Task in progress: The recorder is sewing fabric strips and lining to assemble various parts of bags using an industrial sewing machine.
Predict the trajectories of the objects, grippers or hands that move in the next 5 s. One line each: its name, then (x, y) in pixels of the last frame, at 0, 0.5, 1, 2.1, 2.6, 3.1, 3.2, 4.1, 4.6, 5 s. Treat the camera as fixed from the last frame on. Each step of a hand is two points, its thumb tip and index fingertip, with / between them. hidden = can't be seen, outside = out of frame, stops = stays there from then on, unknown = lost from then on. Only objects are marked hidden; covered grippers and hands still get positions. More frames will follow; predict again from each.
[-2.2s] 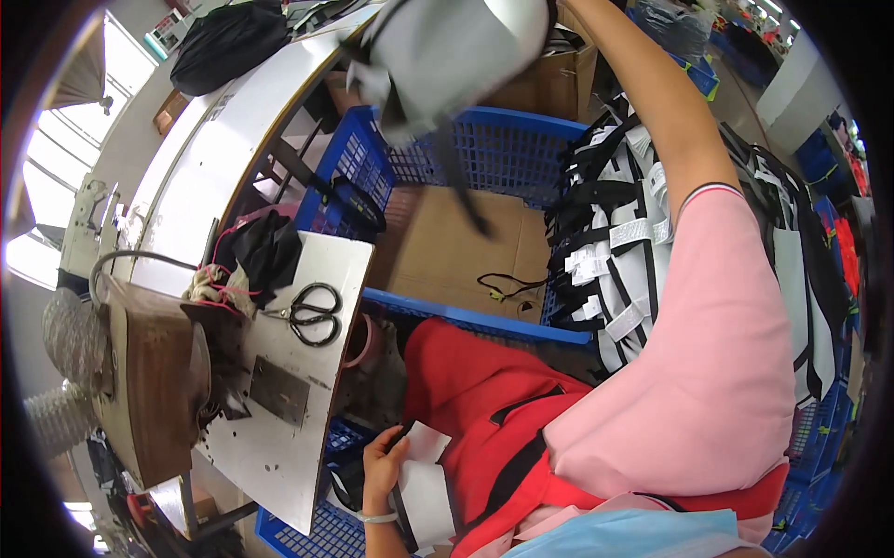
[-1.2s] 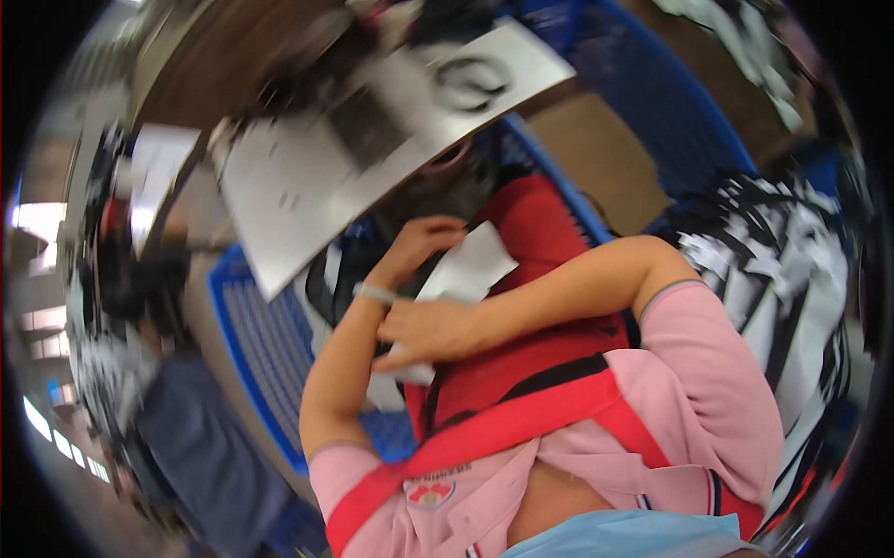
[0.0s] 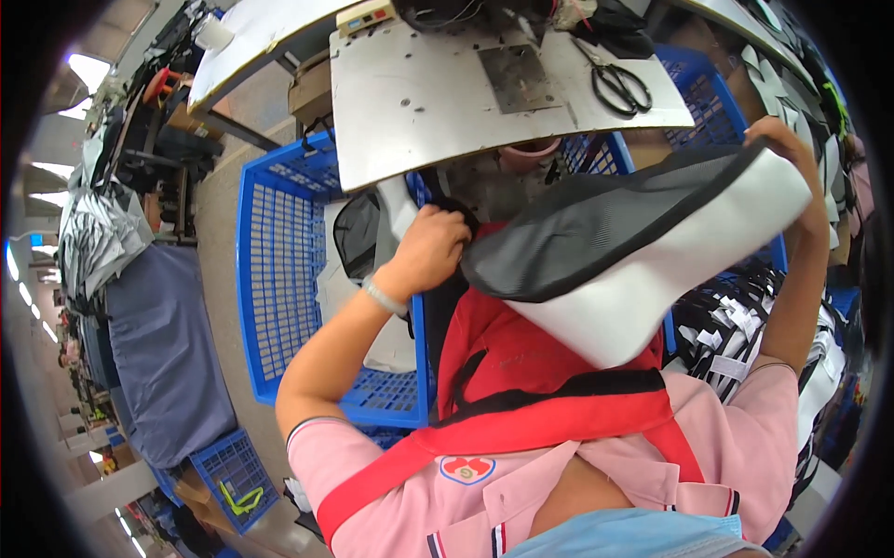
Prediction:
black and white fabric bag panel: (629, 244) (714, 299) (659, 201) (626, 170) (617, 157) (610, 147) (609, 148) (607, 139) (670, 173) (646, 201)
gray and white fabric bag panel with black trim: (405, 223) (582, 277) (529, 201) (511, 181) (501, 173) (499, 169) (499, 168) (496, 159) (487, 183) (530, 205)
left hand: (462, 249)/(465, 241) (622, 216)/(621, 196) (575, 112)/(572, 113) (530, 90)/(536, 97) (520, 74)/(524, 77) (515, 65)/(518, 67) (515, 64)/(518, 66) (511, 54)/(512, 54) (481, 67)/(488, 64) (594, 143)/(596, 134)
right hand: (757, 170)/(751, 144) (699, 298)/(670, 182) (613, 122)/(592, 120) (564, 104)/(560, 108) (551, 78)/(542, 83) (546, 70)/(535, 75) (546, 70)/(536, 74) (544, 57)/(535, 65) (624, 142)/(613, 129) (561, 266)/(568, 255)

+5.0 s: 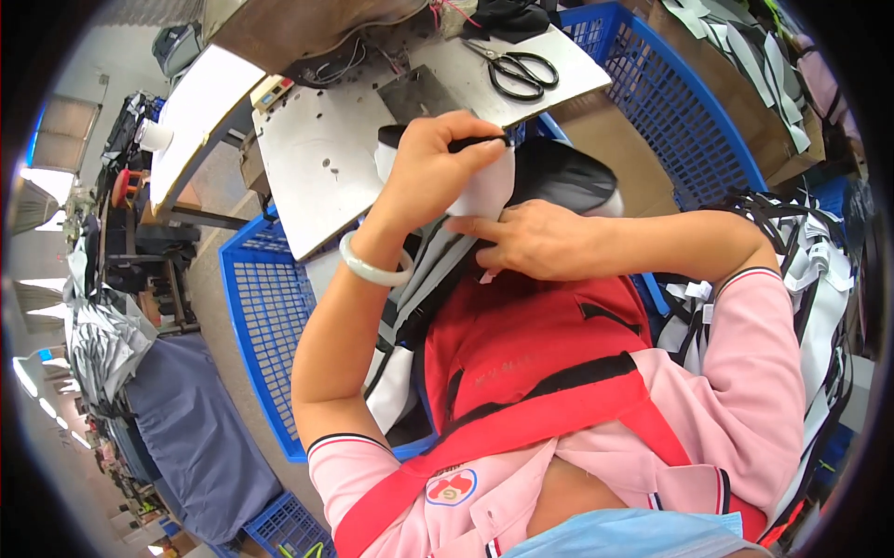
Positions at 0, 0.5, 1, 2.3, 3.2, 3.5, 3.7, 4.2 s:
black and white fabric bag panel: (570, 181) (570, 197) (519, 273) hidden hidden hidden hidden hidden
gray and white fabric bag panel with black trim: (444, 230) (471, 215) (465, 235) (597, 296) (540, 137) (534, 132) (531, 132) (526, 129)
gray and white fabric bag panel with black strap: (390, 388) (390, 388) (374, 423) (425, 482) (385, 201) (394, 187) (394, 184) (388, 194)
left hand: (488, 148)/(491, 137) (386, 278)/(381, 272) (414, 346)/(406, 348) (480, 261)/(475, 245) (409, 100)/(411, 100) (405, 96)/(409, 98) (402, 96)/(407, 98) (400, 86)/(403, 85)
right hand: (500, 275)/(506, 262) (533, 257)/(525, 249) (546, 253)/(535, 247) (573, 272)/(561, 252) (480, 101)/(478, 96) (470, 95)/(471, 93) (469, 95)/(472, 92) (464, 82)/(477, 80)

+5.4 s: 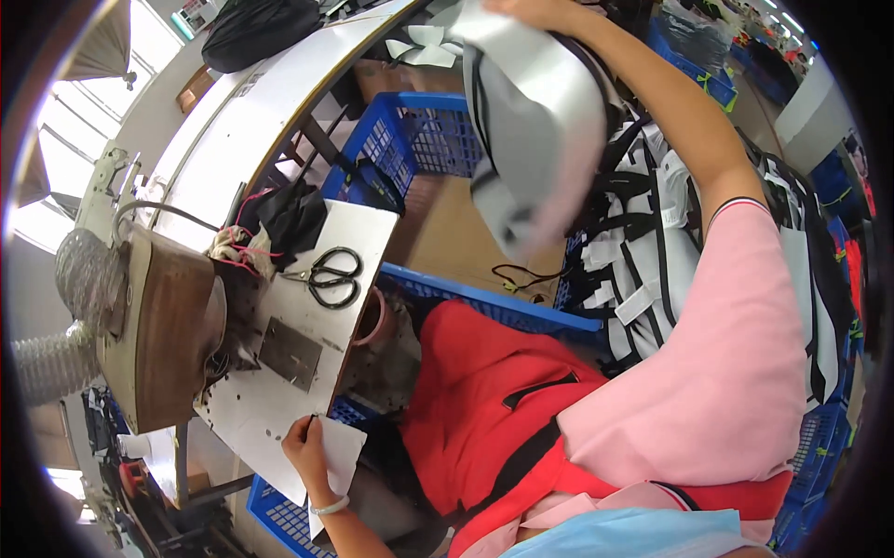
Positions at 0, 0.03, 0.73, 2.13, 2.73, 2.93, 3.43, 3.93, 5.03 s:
gray and white fabric bag panel with black trim: (538, 119) (528, 94) (488, 36) (477, 46) (459, 61) stops
gray and white fabric bag panel with black strap: (349, 481) (350, 483) (357, 483) (346, 475) (362, 479) (372, 465) (426, 476) (425, 488) (420, 395)
gray and white fabric bag panel with black trim: hidden hidden hidden hidden hidden hidden (333, 516) (348, 513) (357, 499)
left hand: (314, 421)/(313, 418) (314, 421)/(314, 419) (316, 423)/(317, 423) (315, 441)/(318, 446) (318, 433)/(319, 440) (352, 417)/(351, 420) (513, 376)/(510, 367) (363, 489)/(362, 477) (305, 425)/(308, 413)
right hand: (481, 4)/outside outside (493, 58)/(502, 54) (487, 27)/(490, 27) (457, 107)/(468, 116) (455, 224)/(459, 226) (413, 473)/(380, 483) (454, 435)/(442, 459) (330, 411)/(327, 387)

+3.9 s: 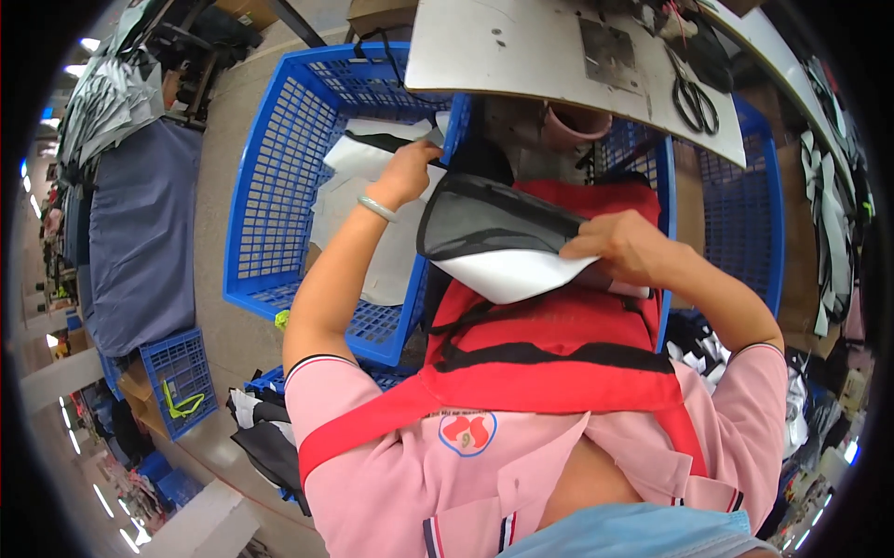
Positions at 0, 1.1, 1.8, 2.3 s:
gray and white fabric bag panel with black strap: (510, 240) (718, 234) (691, 183) (690, 182)
gray and white fabric bag panel with black trim: (380, 153) (599, 172) (553, 111) (554, 106)
left hand: (424, 161)/(439, 155) (667, 101)/(664, 101) (614, 38)/(612, 46) (613, 35)/(611, 40)
right hand: (604, 259)/(572, 253) (698, 137)/(693, 127) (650, 60)/(640, 65) (650, 53)/(639, 60)

